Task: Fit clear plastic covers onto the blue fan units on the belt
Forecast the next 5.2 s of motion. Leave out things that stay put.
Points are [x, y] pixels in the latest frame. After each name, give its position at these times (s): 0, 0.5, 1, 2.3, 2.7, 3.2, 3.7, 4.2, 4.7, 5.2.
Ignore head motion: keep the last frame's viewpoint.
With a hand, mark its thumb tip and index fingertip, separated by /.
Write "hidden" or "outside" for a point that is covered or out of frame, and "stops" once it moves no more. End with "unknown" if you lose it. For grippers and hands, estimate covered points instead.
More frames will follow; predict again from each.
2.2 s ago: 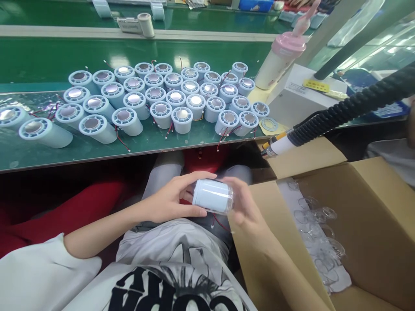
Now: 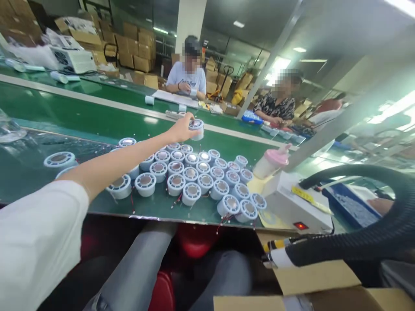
blue fan unit: [196, 130] [216, 141] [236, 152] stops
clear plastic cover: [196, 132] [216, 142] [233, 150] stops
blue fan unit: [191, 194] [191, 194] [202, 219] [198, 293] [203, 292] [205, 310] outside outside outside outside
clear plastic cover: hidden hidden hidden outside [211, 307] outside outside outside outside outside
left hand: [198, 136]/[193, 124] [201, 157]/[195, 152] [209, 223]/[200, 213] outside/[211, 270] outside/[209, 266] outside/[218, 280] outside/[218, 283] outside/[220, 289] outside/[215, 280] outside/[218, 277]

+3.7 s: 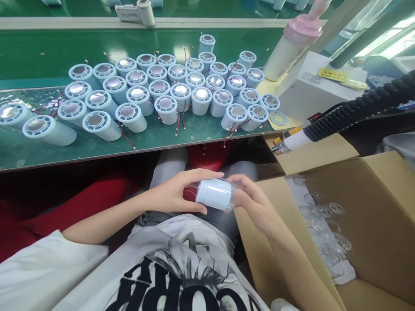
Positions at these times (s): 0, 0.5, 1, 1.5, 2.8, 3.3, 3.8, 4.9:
blue fan unit: [214, 194] [215, 195] [214, 192] [216, 194] hidden [167, 25] stops
clear plastic cover: [219, 195] [222, 197] [220, 193] [221, 194] hidden hidden [177, 34] [177, 34]
blue fan unit: [167, 110] [167, 110] [167, 110] [167, 110] [167, 110] [167, 110] [170, 130] [205, 187]
clear plastic cover: hidden hidden hidden hidden hidden hidden [292, 193] [213, 190]
right hand: [231, 187]/[227, 184] [230, 174]/[218, 192] [232, 203]/[222, 177] [225, 209]/[220, 183] [315, 202]/[313, 200] unknown

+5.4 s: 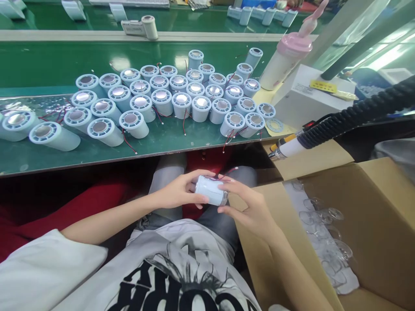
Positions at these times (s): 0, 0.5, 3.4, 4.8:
clear plastic cover: [215, 192] [217, 197] [227, 190] hidden
left hand: [209, 201]/[215, 175] [206, 217]/[222, 179] [124, 131]/[121, 113] unknown
right hand: [219, 208]/[218, 187] [225, 209]/[224, 187] [247, 208]/[232, 192] outside

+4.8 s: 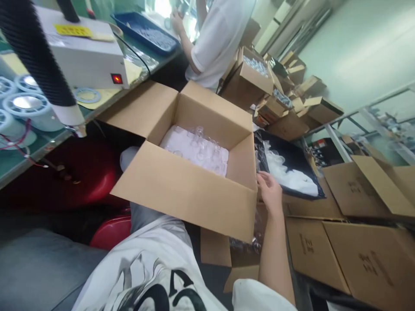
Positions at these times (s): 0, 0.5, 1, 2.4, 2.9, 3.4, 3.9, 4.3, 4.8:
clear plastic cover: hidden hidden [72, 199] outside hidden hidden hidden hidden hidden

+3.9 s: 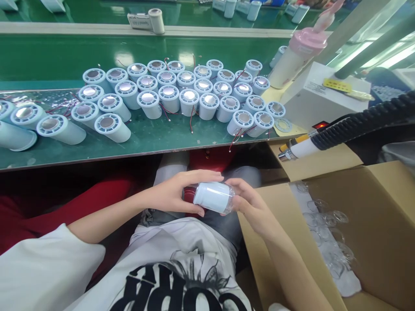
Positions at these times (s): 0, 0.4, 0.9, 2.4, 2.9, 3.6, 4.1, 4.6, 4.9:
blue fan unit: [211, 197] [215, 197] [217, 195] hidden [209, 39] stops
clear plastic cover: [218, 199] [221, 198] [223, 197] hidden [209, 42] stops
blue fan unit: [240, 123] [240, 123] [240, 123] [240, 123] [240, 123] [212, 183] [220, 187] [220, 188] [222, 193]
clear plastic cover: hidden hidden hidden hidden hidden [246, 186] [231, 190] [227, 191] [228, 195]
right hand: [230, 195]/[225, 187] [233, 183]/[222, 189] [230, 178]/[217, 206] [326, 217]/[325, 217] unknown

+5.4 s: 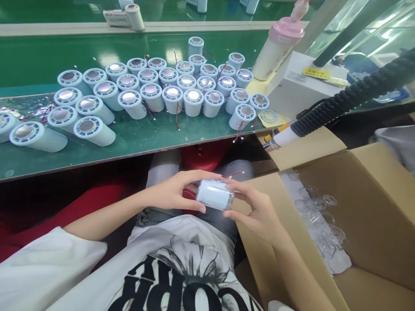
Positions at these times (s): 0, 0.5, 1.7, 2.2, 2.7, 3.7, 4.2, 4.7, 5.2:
blue fan unit: [213, 195] [215, 199] [244, 164] [247, 156] [211, 161] [214, 184] [214, 184] [217, 190] [221, 189]
clear plastic cover: [219, 196] [221, 201] [248, 169] [253, 162] outside [331, 222] [226, 189] stops
left hand: [207, 212]/[224, 177] [205, 217]/[225, 180] [250, 163]/[252, 150] [258, 154]/[258, 144] [216, 155]/[225, 158] [228, 169]/[224, 180] [225, 191]/[225, 178] [215, 207]/[228, 182] [220, 201]/[227, 173]
right hand: [224, 211]/[225, 188] [229, 208]/[227, 188] [255, 163]/[241, 164] [260, 156]/[245, 156] outside [328, 232]/[319, 220] [228, 198]/[226, 197] [232, 189]/[231, 197] [230, 207]/[229, 184]

